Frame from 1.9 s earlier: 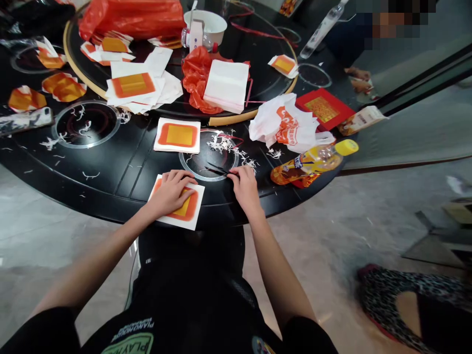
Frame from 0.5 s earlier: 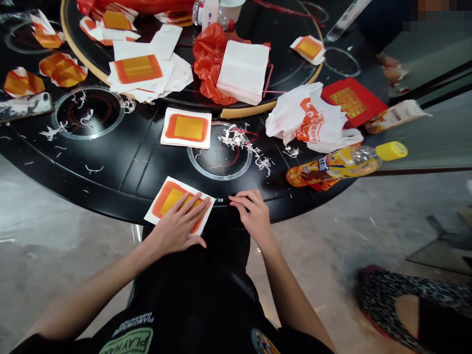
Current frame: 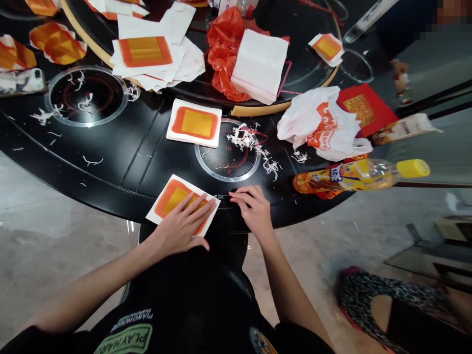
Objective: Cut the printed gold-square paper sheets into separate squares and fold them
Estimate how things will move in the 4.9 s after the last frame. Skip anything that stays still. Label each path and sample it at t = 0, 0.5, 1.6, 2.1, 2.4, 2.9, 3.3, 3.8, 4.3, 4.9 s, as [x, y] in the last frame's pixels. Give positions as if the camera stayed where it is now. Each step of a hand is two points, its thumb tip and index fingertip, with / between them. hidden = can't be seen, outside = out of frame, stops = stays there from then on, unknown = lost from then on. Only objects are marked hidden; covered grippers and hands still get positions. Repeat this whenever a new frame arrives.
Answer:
black craft knife: [231, 197] [224, 192] [184, 170] [250, 158] stops
folded gold-square paper sheet: [182, 206] [182, 207] [180, 206] [178, 206] [163, 219] [200, 115] [196, 119] stops
left hand: [213, 250]/[217, 208] [213, 248]/[218, 207] [214, 245]/[217, 207] [209, 247]/[206, 217] [172, 237]/[195, 224] [204, 135]/[225, 116] [217, 140]/[217, 120] [227, 133]/[226, 129] [229, 134]/[223, 136] [230, 133]/[223, 136]
right hand: [236, 195]/[227, 195] [228, 188]/[220, 190] [192, 166]/[185, 169] [200, 209]/[192, 186] [232, 205]/[241, 182] [245, 208]/[254, 191] [253, 199]/[258, 181] [245, 93]/[242, 82] [244, 91]/[244, 82] [248, 89]/[246, 80]

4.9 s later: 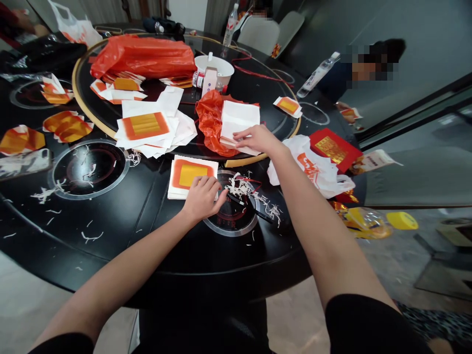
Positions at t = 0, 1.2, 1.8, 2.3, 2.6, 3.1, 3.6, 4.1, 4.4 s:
two-panel gold-square paper sheet: [240, 124] [240, 124] [272, 106] [276, 244] [235, 265] [214, 269] [211, 320] [208, 277] [201, 264]
left hand: [227, 190]/[220, 191] [227, 190]/[219, 192] [226, 188]/[220, 183] [253, 243]/[246, 216] [217, 263]/[211, 247] [189, 262]/[179, 236] [188, 306]/[201, 299] [184, 301]/[188, 298] [189, 292]/[188, 287]
right hand: [235, 147]/[232, 139] [237, 143]/[232, 138] [299, 116]/[296, 113] [321, 277]/[321, 269] [276, 294]/[273, 280] [261, 314]/[251, 294] outside [243, 296]/[242, 280] [233, 279]/[237, 261]

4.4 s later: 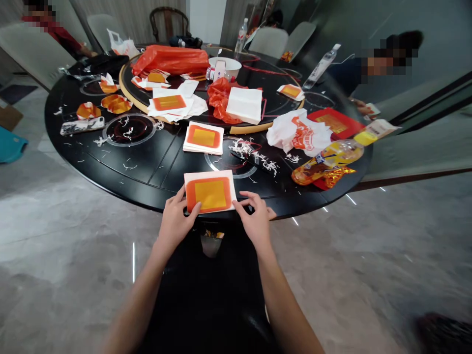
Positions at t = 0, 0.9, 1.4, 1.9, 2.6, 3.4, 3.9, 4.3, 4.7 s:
left hand: [199, 203]/[199, 205] [197, 195]/[190, 210] [193, 200]/[188, 210] [191, 199]/[187, 212] [190, 199]/[181, 194] [191, 199]/[181, 190] [190, 200]/[182, 191] [209, 205]/[214, 193] [206, 222]/[205, 199]
right hand: [234, 198]/[238, 194] [234, 195]/[228, 193] [232, 195]/[227, 192] [230, 197]/[227, 191] [231, 197]/[227, 191] [228, 201]/[226, 191] [227, 200]/[226, 189] [228, 200]/[227, 188] [236, 199]/[231, 187]

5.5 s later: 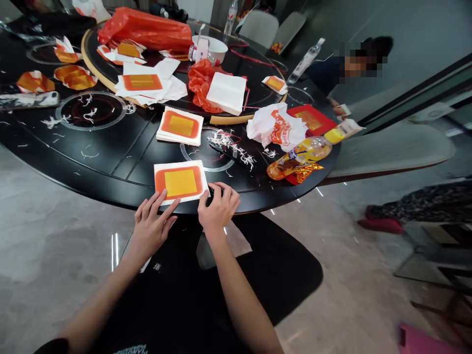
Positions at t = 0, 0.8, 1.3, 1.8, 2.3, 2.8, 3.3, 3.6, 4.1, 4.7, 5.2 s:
black craft knife: [226, 152] [226, 152] [227, 152] [230, 144] [219, 155] [216, 155] [217, 155] [214, 157] [214, 157] [221, 183] [220, 193]
two-panel gold-square paper sheet: [181, 182] [187, 197] [181, 173] [176, 167] [175, 167] [180, 165] [181, 167] [180, 172] [179, 172] [176, 194] [173, 202]
left hand: [173, 216]/[179, 200] [162, 178]/[169, 180] [187, 155]/[196, 157] [191, 161]/[201, 153] [190, 161]/[196, 155] [193, 159]/[205, 151] [198, 176]/[206, 158] [199, 180]/[205, 163] [199, 181]/[205, 164] [190, 212]/[205, 190] [197, 237]/[201, 198]
right hand: [208, 192]/[209, 186] [206, 188]/[205, 199] [227, 153]/[227, 153] [227, 142]/[226, 143] [218, 153]/[217, 156] [213, 155]/[210, 156] [214, 154]/[212, 156] [213, 155]/[211, 157] [213, 155]/[210, 157] [219, 185]/[214, 183] [220, 193]/[215, 194]

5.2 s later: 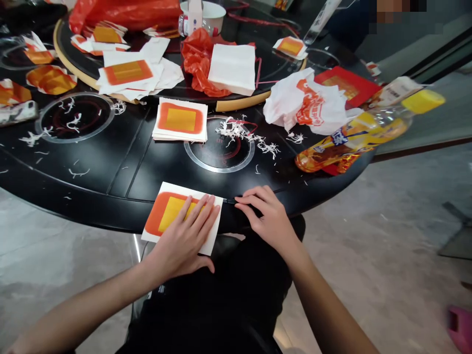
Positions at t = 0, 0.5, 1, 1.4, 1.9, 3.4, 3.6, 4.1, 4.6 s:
black craft knife: [240, 201] [238, 199] [237, 199] [237, 199] [238, 199] [223, 195] [224, 198] [221, 195] [215, 189]
two-panel gold-square paper sheet: [182, 217] [181, 219] [183, 218] [182, 219] [181, 218] [172, 207] stops
left hand: [218, 257]/[216, 208] [196, 236]/[216, 209] [197, 238]/[216, 211] [197, 238]/[216, 214] [196, 238]/[215, 213] [200, 223]/[210, 191] [200, 230]/[210, 198] [199, 230]/[211, 201] [198, 227]/[210, 200]
right hand: [240, 201]/[233, 202] [239, 198]/[232, 200] [237, 196]/[230, 199] [238, 196]/[230, 199] [239, 196]/[232, 199] [222, 194]/[217, 197] [224, 196]/[219, 201] [222, 191]/[218, 196] [215, 186]/[211, 193]

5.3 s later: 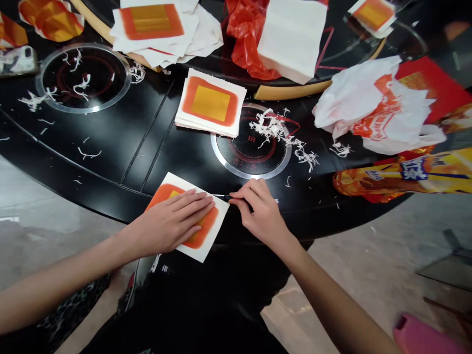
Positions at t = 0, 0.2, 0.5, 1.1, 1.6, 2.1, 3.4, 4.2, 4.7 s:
black craft knife: [236, 198] [234, 196] [227, 193] [207, 182] [202, 173] [180, 161] [249, 159] stops
two-panel gold-square paper sheet: [187, 215] [185, 215] [186, 215] [184, 216] [184, 217] [191, 224] [172, 227] [176, 141] [176, 140]
cut gold-square paper piece: hidden hidden hidden hidden [161, 114] [161, 114] [154, 98] hidden hidden
left hand: [200, 226]/[216, 205] [199, 225]/[214, 206] [199, 225]/[213, 205] [200, 225]/[215, 204] [201, 225]/[213, 206] [204, 235]/[220, 214] [142, 240]/[177, 224] [153, 167]/[175, 141] [178, 169]/[174, 138]
right hand: [236, 194]/[230, 200] [234, 193]/[228, 198] [229, 189]/[223, 195] [206, 176]/[204, 185] [192, 169]/[192, 179] [177, 157]/[178, 167] [169, 138]/[168, 112] [189, 180]/[183, 162] [188, 180]/[182, 163]

